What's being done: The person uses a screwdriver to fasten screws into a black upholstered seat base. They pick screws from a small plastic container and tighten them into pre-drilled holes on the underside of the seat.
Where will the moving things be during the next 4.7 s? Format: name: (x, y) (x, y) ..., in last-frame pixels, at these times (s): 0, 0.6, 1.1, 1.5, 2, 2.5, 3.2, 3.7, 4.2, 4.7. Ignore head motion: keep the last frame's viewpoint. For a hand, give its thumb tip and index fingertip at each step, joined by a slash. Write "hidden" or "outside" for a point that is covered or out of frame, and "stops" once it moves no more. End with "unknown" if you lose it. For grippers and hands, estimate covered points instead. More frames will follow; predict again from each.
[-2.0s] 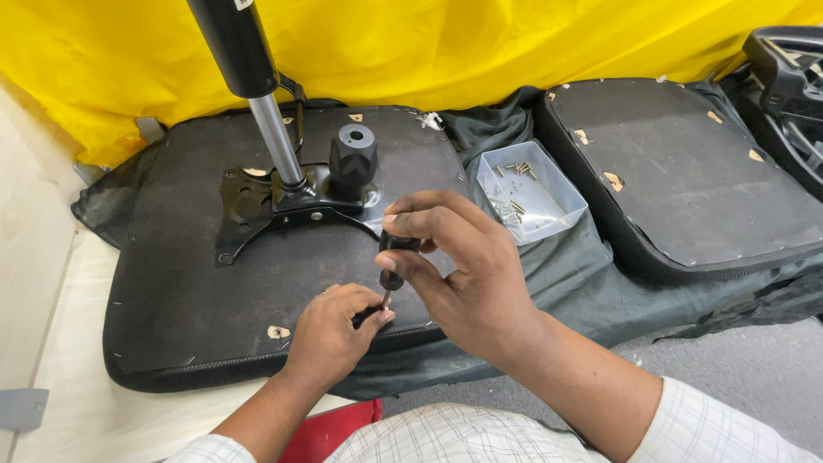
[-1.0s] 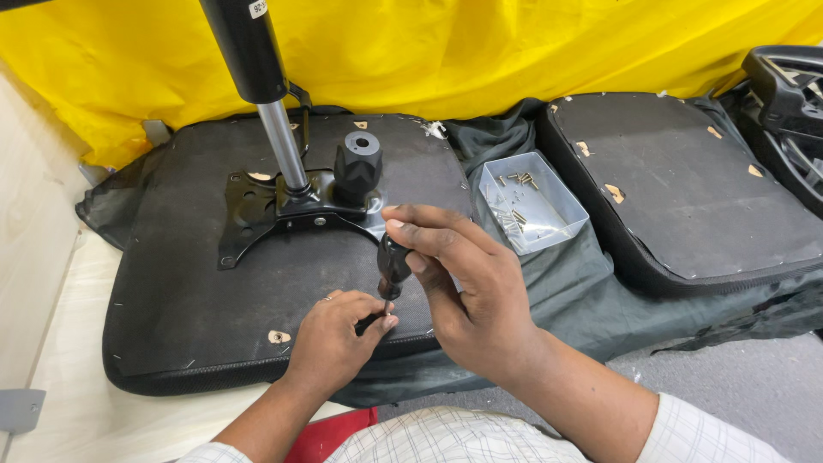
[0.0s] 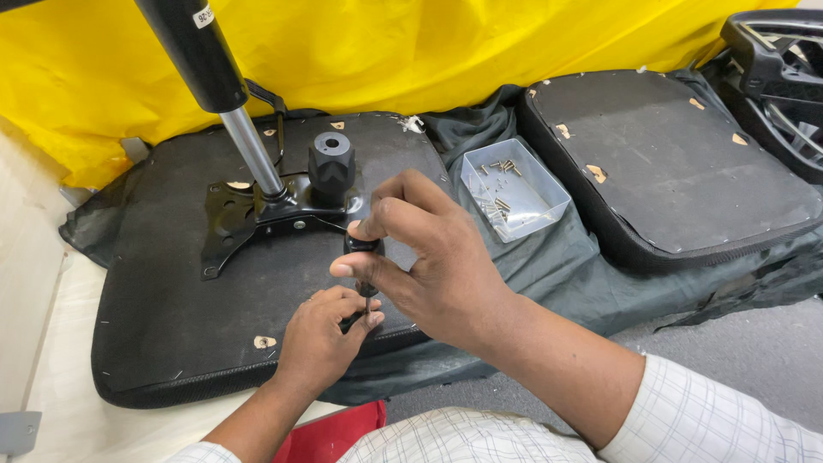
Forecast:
black-handled screwdriver: (366, 278) (367, 276) (360, 269) (361, 266) (363, 265) (354, 263) (352, 263) (359, 265) (365, 267) (353, 270)
left hand: (381, 317)/(377, 309) (380, 313)/(363, 313) (375, 312)/(375, 308) (373, 312)/(372, 310) (380, 311)/(374, 313) (383, 317)/(373, 308) (384, 316)/(374, 310) (384, 311)/(369, 314) (381, 314)/(368, 318) (377, 319)/(371, 287)
right hand: (343, 268)/(363, 240) (347, 268)/(366, 245) (354, 261)/(364, 239) (372, 248)/(364, 241) (370, 256)/(370, 240) (360, 255)/(361, 239) (346, 242)/(349, 227) (359, 248)/(356, 230) (378, 252)/(369, 237) (354, 263)/(362, 254)

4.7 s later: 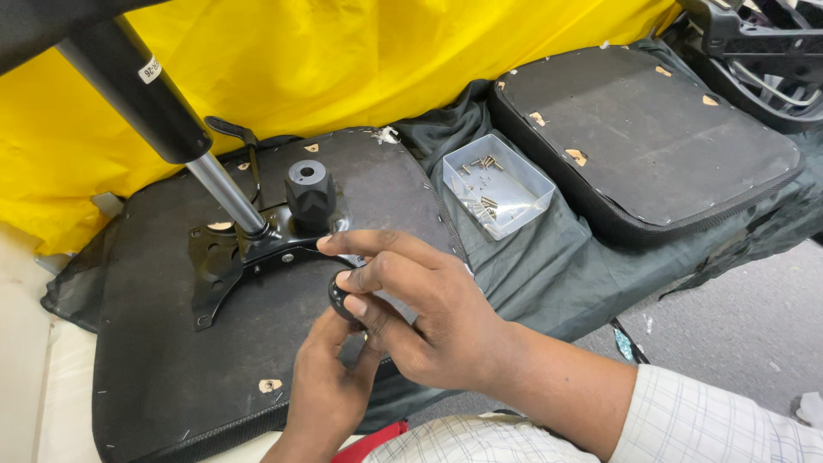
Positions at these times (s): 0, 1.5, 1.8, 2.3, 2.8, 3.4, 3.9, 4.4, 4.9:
black-handled screwdriver: (348, 309) (371, 293) (364, 291) (363, 290) (359, 290) (359, 282) (366, 281) (375, 285) (369, 284)
small metal screw: hidden (369, 339) (364, 342) (354, 340) (370, 324) (371, 321) (372, 321) (363, 331) (367, 327)
left hand: (384, 341)/(373, 309) (390, 371)/(371, 300) (388, 370)/(369, 298) (395, 360)/(374, 315) (381, 333)/(369, 320) (381, 327)/(372, 319) (383, 331)/(373, 322) (383, 339)/(366, 314) (379, 332)/(362, 314)
right hand: (349, 301)/(355, 291) (361, 282)/(380, 259) (381, 270)/(372, 252) (368, 267)/(359, 235) (362, 279)/(367, 246) (382, 254)/(386, 240) (375, 263)/(383, 240) (375, 280)/(391, 243) (364, 268)/(384, 239)

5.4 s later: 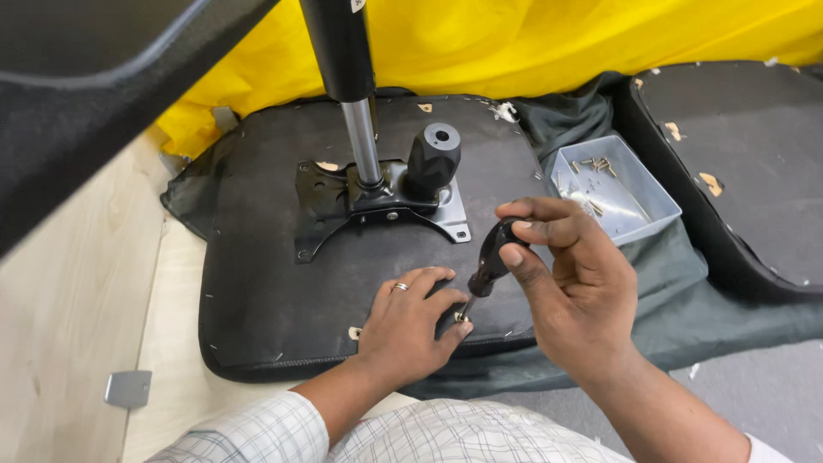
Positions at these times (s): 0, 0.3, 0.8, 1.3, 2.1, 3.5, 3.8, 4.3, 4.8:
black-handled screwdriver: (487, 271) (486, 277) (500, 277) (508, 288) (503, 288) (492, 281) (499, 284) (504, 286) (504, 298)
right hand: (507, 254)/(521, 238) (501, 257)/(514, 223) (537, 254)/(540, 231) (513, 278)/(549, 268) (492, 275)/(518, 254) (491, 265)/(504, 246) (508, 273)/(523, 253) (512, 273)/(529, 247) (517, 292)/(522, 265)

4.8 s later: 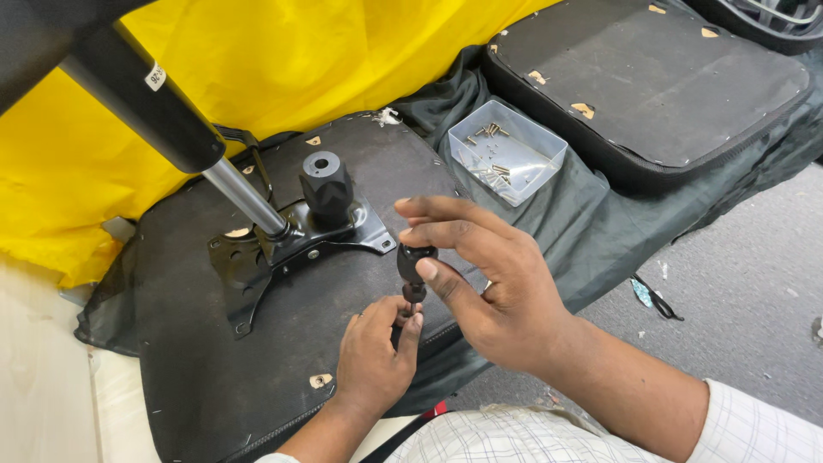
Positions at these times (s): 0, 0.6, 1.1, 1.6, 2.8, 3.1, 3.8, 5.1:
left hand: (420, 318)/(414, 314) (425, 316)/(417, 319) (427, 315)/(421, 315) (425, 316)/(414, 316) (424, 317)/(421, 308) (424, 317)/(426, 315) (427, 314)/(432, 312) (427, 321)/(418, 319)
right hand: (426, 272)/(416, 245) (422, 256)/(415, 241) (415, 258)/(418, 242) (398, 279)/(407, 241) (410, 269)/(428, 241) (422, 261)/(417, 237) (418, 261)/(412, 240) (411, 268)/(401, 247)

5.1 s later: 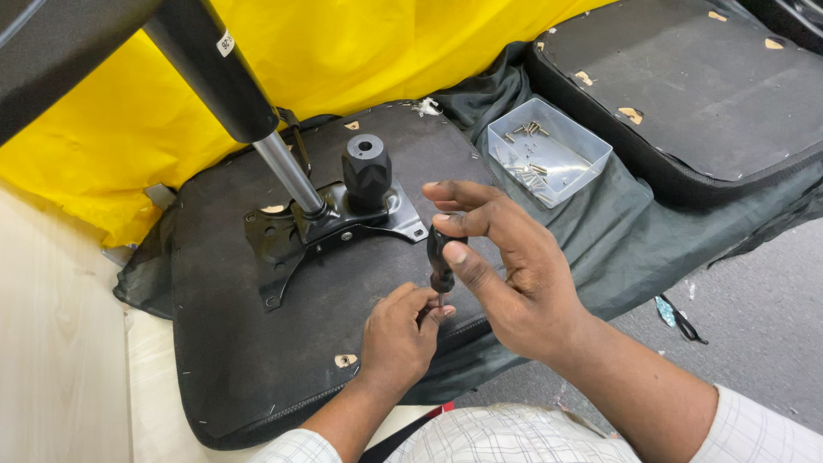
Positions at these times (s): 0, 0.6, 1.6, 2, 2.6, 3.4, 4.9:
right hand: (450, 253)/(442, 231) (438, 268)/(451, 240) (461, 253)/(428, 229) (439, 265)/(459, 237) (449, 257)/(451, 227) (435, 273)/(444, 233) (464, 263)/(433, 220)

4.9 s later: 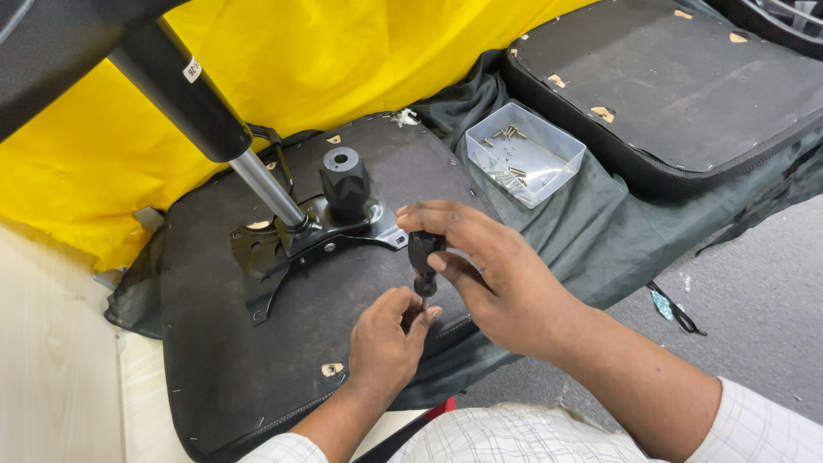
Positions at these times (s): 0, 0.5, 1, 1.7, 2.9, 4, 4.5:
right hand: (439, 265)/(405, 224) (423, 278)/(408, 236) (411, 279)/(418, 227) (426, 258)/(422, 212) (410, 209)/(411, 248) (410, 218)/(402, 250) (397, 225)/(404, 255)

